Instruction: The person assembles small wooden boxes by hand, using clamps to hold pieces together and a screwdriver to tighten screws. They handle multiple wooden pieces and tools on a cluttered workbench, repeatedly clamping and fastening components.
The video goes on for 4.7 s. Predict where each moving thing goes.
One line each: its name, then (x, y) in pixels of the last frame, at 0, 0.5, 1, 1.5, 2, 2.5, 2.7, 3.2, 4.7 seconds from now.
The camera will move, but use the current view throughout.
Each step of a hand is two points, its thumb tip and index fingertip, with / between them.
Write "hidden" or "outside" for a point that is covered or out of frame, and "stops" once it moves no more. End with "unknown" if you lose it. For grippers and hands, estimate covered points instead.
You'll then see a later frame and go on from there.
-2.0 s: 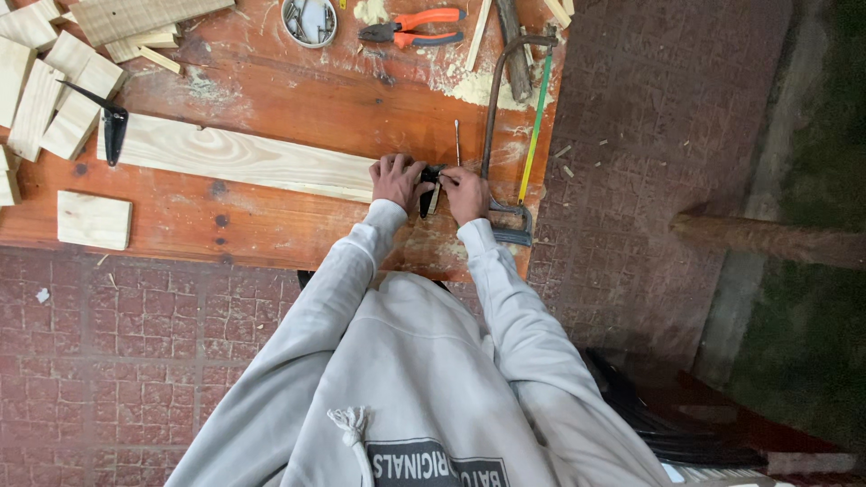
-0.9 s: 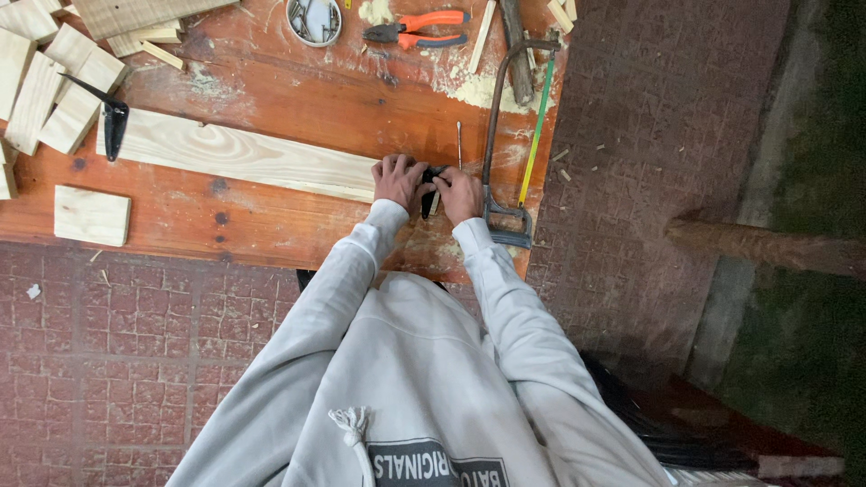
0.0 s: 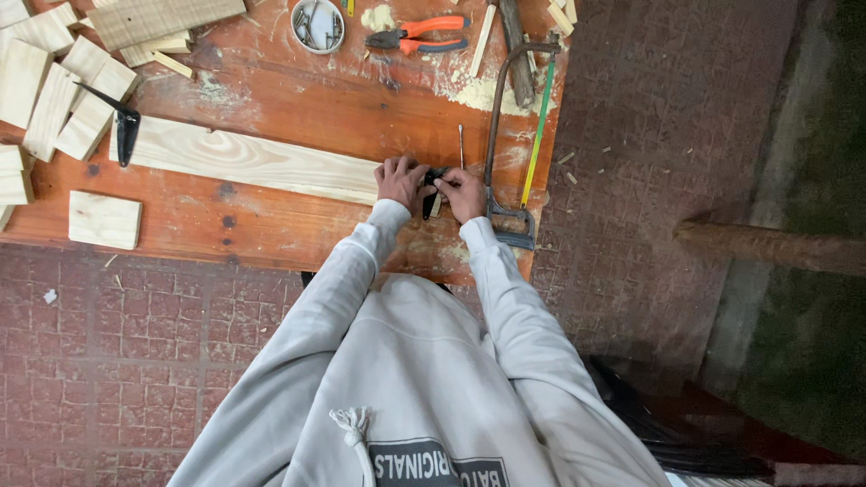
screwdriver with black and green handle: (463, 162) (463, 162) (463, 184) (532, 160) (497, 174) (489, 167) (489, 165) (488, 164) (468, 167)
right hand: (437, 180)/(441, 179) (438, 181)/(444, 174) (454, 211)/(471, 214) (567, 185)/(567, 173) (501, 180)/(506, 174) (494, 172)/(505, 168) (493, 170)/(505, 166) (491, 166)/(504, 166) (480, 168)/(475, 164)

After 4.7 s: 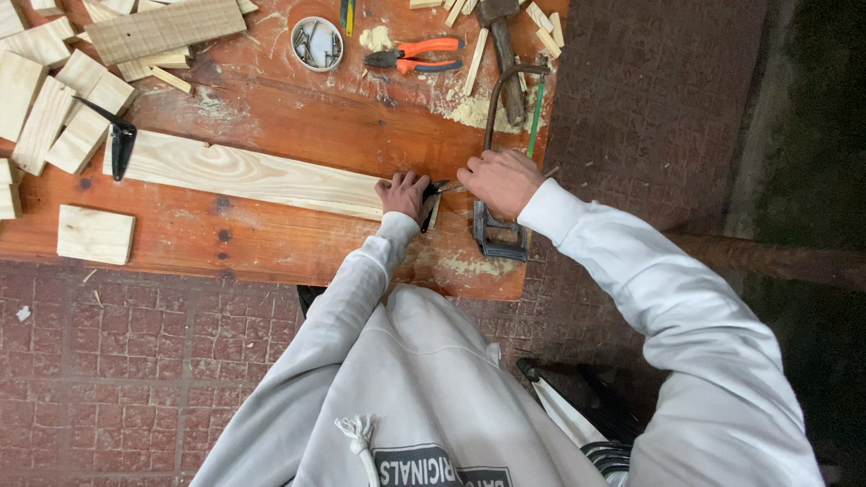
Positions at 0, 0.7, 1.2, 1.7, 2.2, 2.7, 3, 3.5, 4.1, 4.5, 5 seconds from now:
screwdriver with black and green handle: (465, 183) (462, 181) (463, 180) (456, 185) (442, 187) (440, 183) (443, 183) (447, 182) (453, 187) (447, 188) (470, 183)
right hand: (478, 184)/(474, 180) (480, 179)/(476, 179) (471, 187)/(483, 182) (476, 189)/(481, 193) (455, 179)/(463, 180) (453, 174)/(466, 186) (462, 172)/(471, 181) (457, 178)/(468, 182) (470, 184)/(479, 187) (465, 179)/(472, 188) (481, 184)/(502, 187)

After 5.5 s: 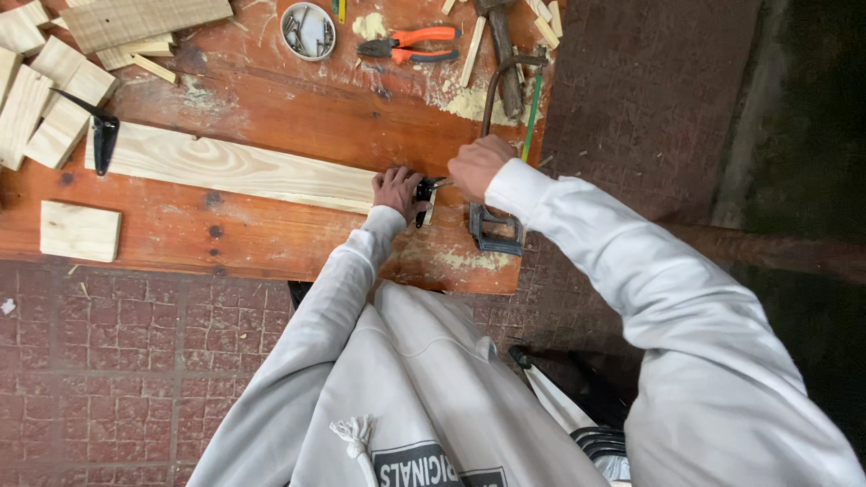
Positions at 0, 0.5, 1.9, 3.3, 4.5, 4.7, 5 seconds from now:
right hand: (462, 180)/(476, 184) (457, 178)/(461, 171) (465, 189)/(470, 188) (455, 204)/(461, 209) (450, 184)/(454, 183) (439, 197)/(447, 198) (436, 194)/(443, 200)

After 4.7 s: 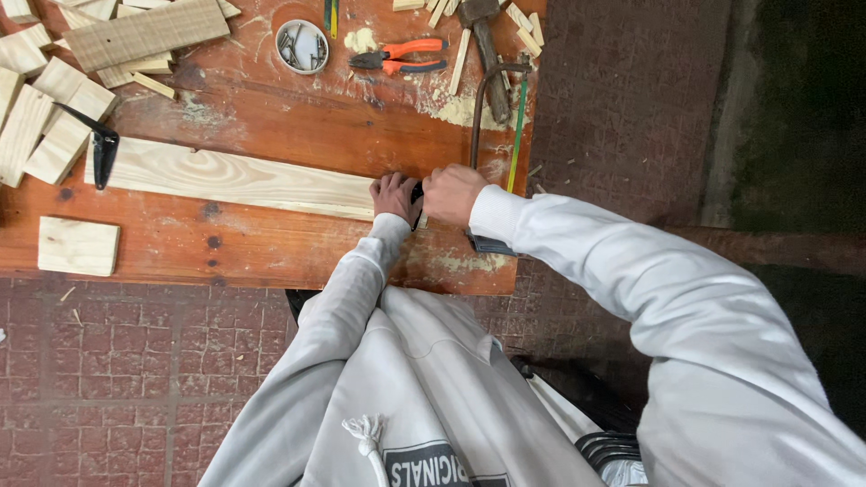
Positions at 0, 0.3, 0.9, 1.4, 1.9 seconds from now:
right hand: (435, 198)/(442, 199) (432, 195)/(438, 201) (458, 176)/(461, 177) (450, 183)/(447, 184) (454, 180)/(450, 181)

